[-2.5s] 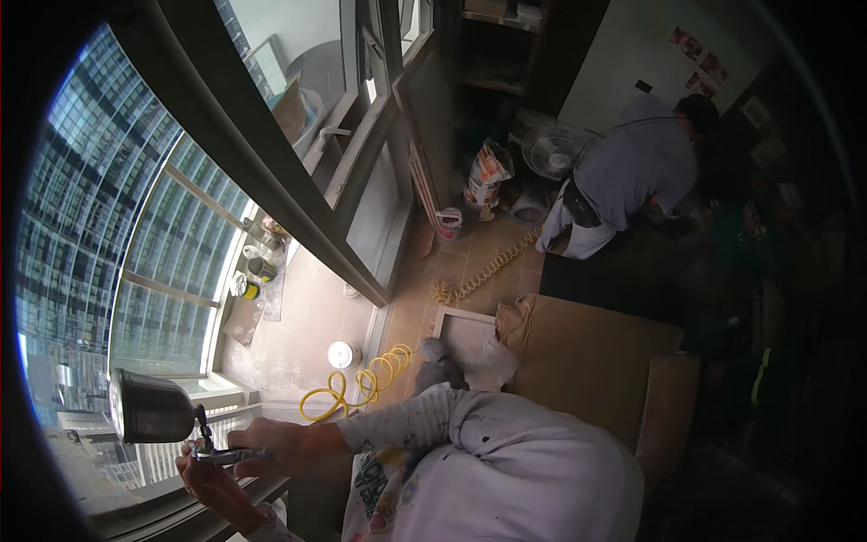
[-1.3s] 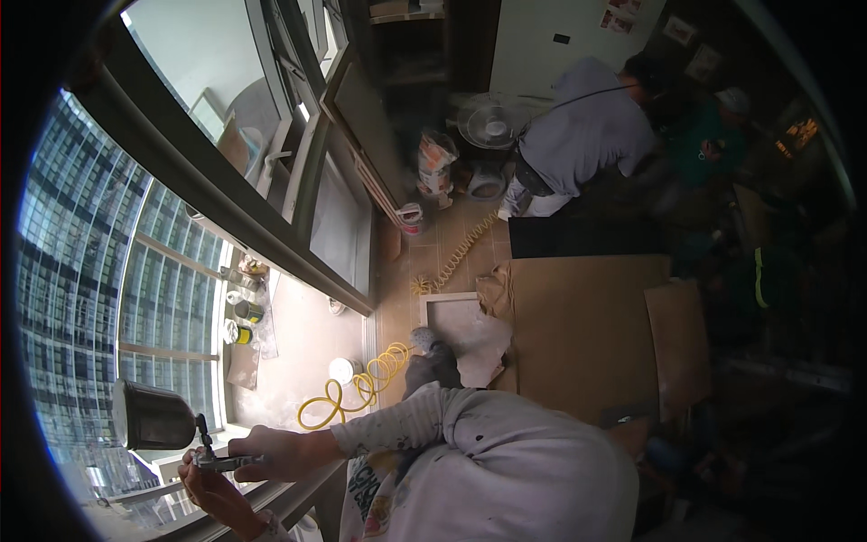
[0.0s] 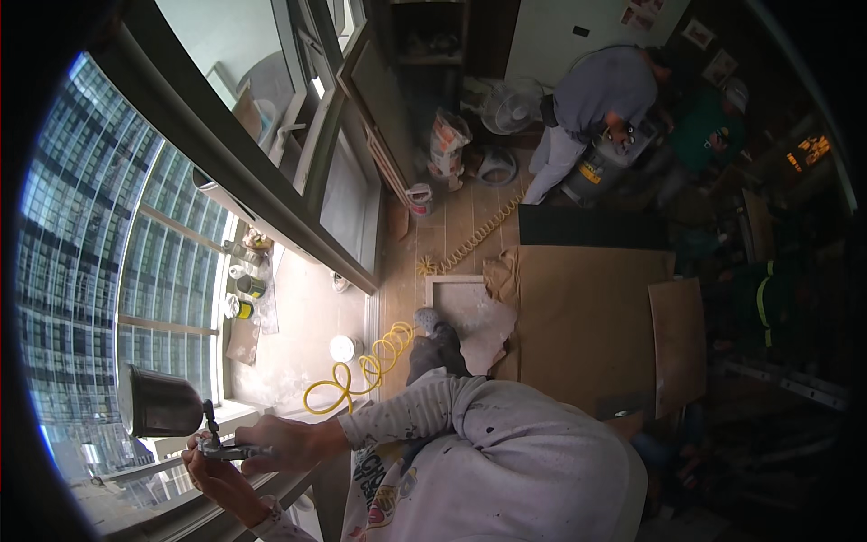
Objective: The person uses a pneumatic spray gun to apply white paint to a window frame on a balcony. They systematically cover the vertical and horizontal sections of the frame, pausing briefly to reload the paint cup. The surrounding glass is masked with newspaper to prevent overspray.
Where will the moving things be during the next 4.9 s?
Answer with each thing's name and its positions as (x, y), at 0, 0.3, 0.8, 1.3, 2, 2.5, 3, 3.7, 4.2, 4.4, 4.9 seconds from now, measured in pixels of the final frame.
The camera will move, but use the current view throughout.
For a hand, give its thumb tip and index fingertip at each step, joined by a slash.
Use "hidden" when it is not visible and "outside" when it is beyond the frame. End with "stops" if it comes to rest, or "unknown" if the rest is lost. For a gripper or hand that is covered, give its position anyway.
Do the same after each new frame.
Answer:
metal spray gun with paint cup: (209, 435) (208, 432) (202, 432) (204, 431) (205, 424) (216, 405) (202, 355) hidden hidden hidden hidden
yellow coiled air hose: (363, 371) (366, 372) (370, 370) (375, 364) (381, 360) (353, 369) (317, 429) (242, 483) (234, 480) (239, 502) outside
left hand: (193, 456)/(196, 443) (189, 455)/(193, 440) (189, 454)/(191, 444) (191, 452)/(192, 441) (192, 449)/(191, 433) (206, 444)/(197, 412) (174, 494)/(158, 491) unknown
right hand: (247, 472)/(247, 451) (245, 470)/(241, 450) (247, 471)/(239, 451) (250, 466)/(241, 448) (251, 458)/(240, 440) (256, 440)/(237, 422) (243, 374)/(235, 374) unknown

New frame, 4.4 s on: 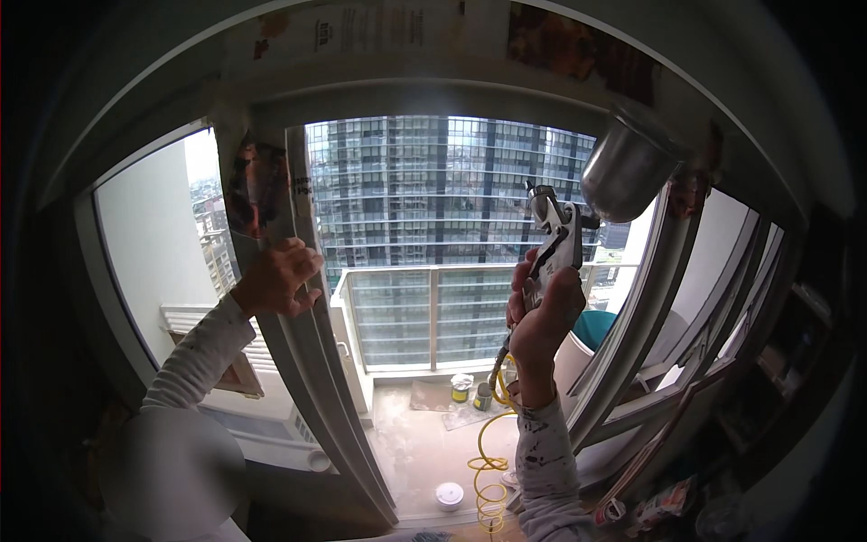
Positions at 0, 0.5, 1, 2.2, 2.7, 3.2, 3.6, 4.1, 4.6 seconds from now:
metal spray gun with paint cup: (570, 220) (496, 196) (617, 207) (353, 174) (292, 173) (542, 181) (616, 204) (529, 189) (668, 203)
yellow coiled air hose: (489, 463) (453, 470) (510, 443) (374, 458) (364, 448) (454, 449) (510, 446) (495, 443) (550, 432)
right hand: (563, 266)/(528, 255) (486, 247)/(473, 237) (618, 240)/(575, 235) (339, 226)/(343, 235) (286, 224)/(297, 231) (527, 226)/(507, 220) (605, 233)/(571, 228) (524, 236)/(505, 231) (665, 226)/(639, 231)

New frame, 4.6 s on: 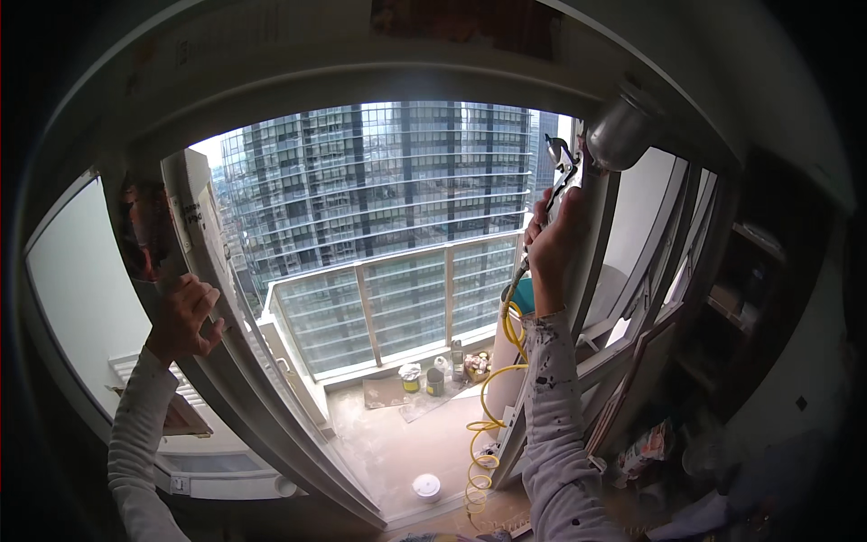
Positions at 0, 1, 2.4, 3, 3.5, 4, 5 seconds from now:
metal spray gun with paint cup: (576, 160) (634, 155) (613, 163) (492, 177) (501, 179) (321, 205) (214, 235)
yellow coiled air hose: (485, 425) (546, 392) (539, 409) (457, 451) (432, 468) (354, 491) (300, 512)
right hand: (575, 186)/(547, 196) (636, 166)/(610, 175) (625, 180)/(589, 198) (502, 220)/(463, 237) (507, 227)/(463, 236) (311, 273)/(311, 261) (212, 295)/(214, 294)

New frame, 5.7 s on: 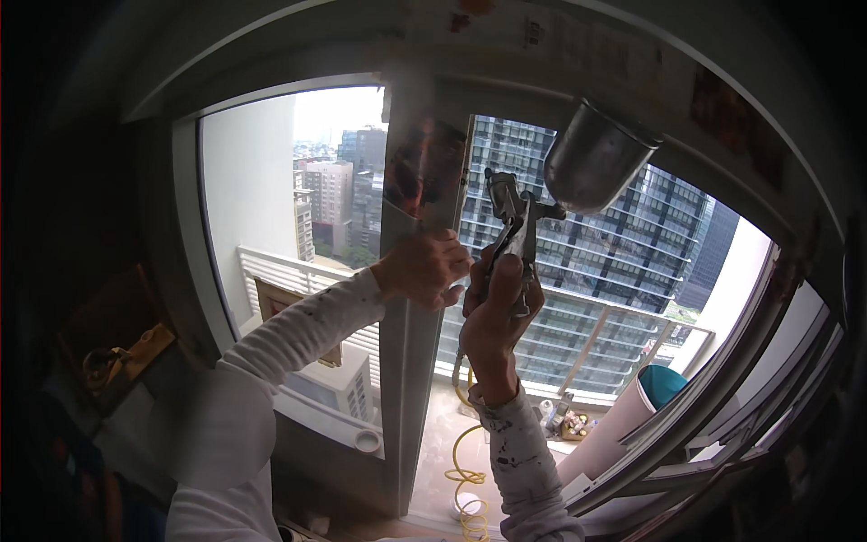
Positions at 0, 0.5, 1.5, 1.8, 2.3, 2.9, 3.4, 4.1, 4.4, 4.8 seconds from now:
metal spray gun with paint cup: (524, 207) (580, 217) (748, 306) (635, 249) (484, 180) (716, 271) (798, 302) (764, 327) (788, 310) (785, 314)
yellow coiled air hose: (465, 474) (486, 474) (614, 465) (558, 466) (468, 469) (602, 463) (669, 459) (697, 438) (687, 439) (699, 446)
left hand: (457, 289)/(464, 268) (455, 285)/(465, 267) (459, 283)/(469, 262) (451, 285)/(462, 265) (452, 288)/(463, 268) (448, 281)/(460, 263) (438, 279)/(453, 256) (423, 273)/(443, 251) (419, 272)/(438, 250) (419, 273)/(436, 253)
right hand: (498, 255)/(484, 255) (555, 265)/(535, 263) (734, 333)/(709, 311) (609, 294)/(592, 278) (475, 232)/(468, 232) (703, 311)/(676, 293) (791, 316)/(772, 308) (764, 371)/(732, 339) (786, 331)/(762, 324) (784, 338)/(759, 329)

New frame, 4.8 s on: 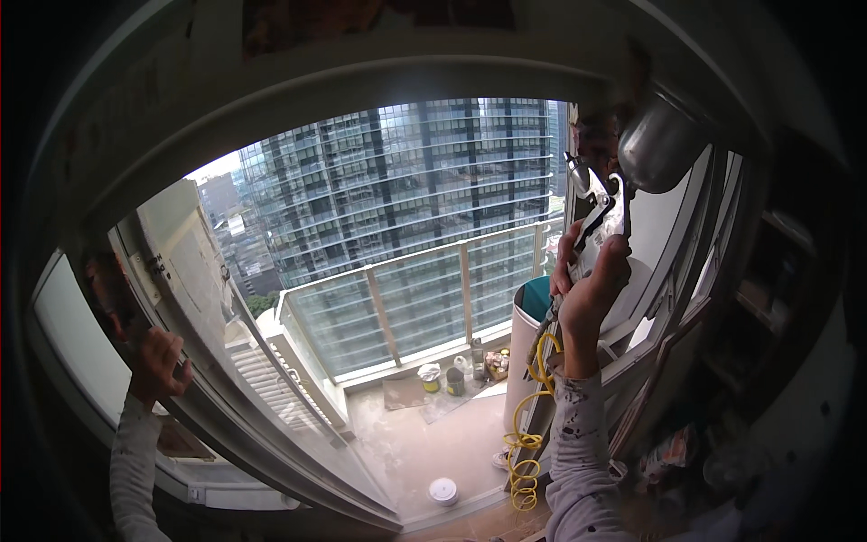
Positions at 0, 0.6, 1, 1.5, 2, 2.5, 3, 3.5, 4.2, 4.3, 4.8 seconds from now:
metal spray gun with paint cup: (610, 190) (602, 177) (574, 180) (430, 217) (169, 280) (149, 294) (122, 300) (107, 310) (278, 283) (268, 254) (237, 202)
yellow coiled air hose: (523, 440) (527, 444) (501, 454) (422, 483) (287, 504) (255, 513) (251, 525) (233, 523) (330, 455) (336, 438) (331, 384)
left hand: (181, 362)/(177, 341) (183, 360)/(179, 341) (184, 359)/(179, 340) (188, 360)/(181, 341) (191, 356)/(187, 344) (189, 358)/(185, 347) (194, 372)/(190, 353) (197, 375)/(189, 354) (187, 362)/(183, 346) stops
right hand: (621, 228)/(574, 229) (601, 217)/(563, 225) (577, 232)/(537, 230) (431, 301)/(410, 272) (172, 350)/(191, 332) (151, 365)/(166, 338) (128, 360)/(146, 341) (120, 366)/(129, 350) (312, 297)/(265, 309) (303, 255)/(254, 282) (241, 197)/(234, 227)

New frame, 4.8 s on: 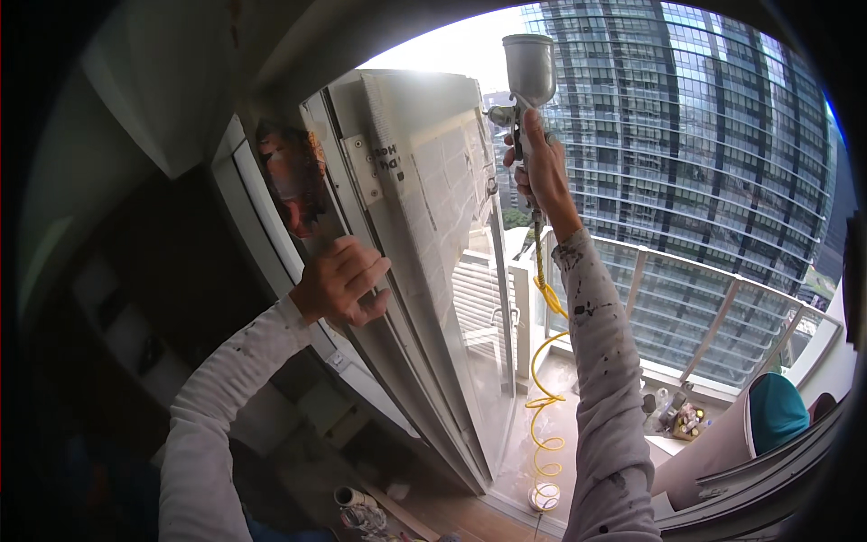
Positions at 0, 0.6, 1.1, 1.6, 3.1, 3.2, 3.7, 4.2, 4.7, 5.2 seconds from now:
metal spray gun with paint cup: (526, 115) (518, 112) (518, 104) (509, 102) (505, 163) (501, 171) (498, 147) (494, 152) (499, 138) (497, 156)
yellow coiled air hose: (545, 401) (550, 415) (531, 402) (538, 394) (528, 422) (528, 422) (532, 412) (526, 420) (537, 400) (533, 413)
right hand: (533, 111)/(514, 147) (537, 110)/(516, 148) (547, 103)/(513, 150) (516, 99)/(504, 135) (523, 178)/(501, 215) (521, 184)/(499, 220) (507, 154)/(494, 187) (507, 160)/(489, 196) (499, 139)/(494, 171) (508, 160)/(495, 197)

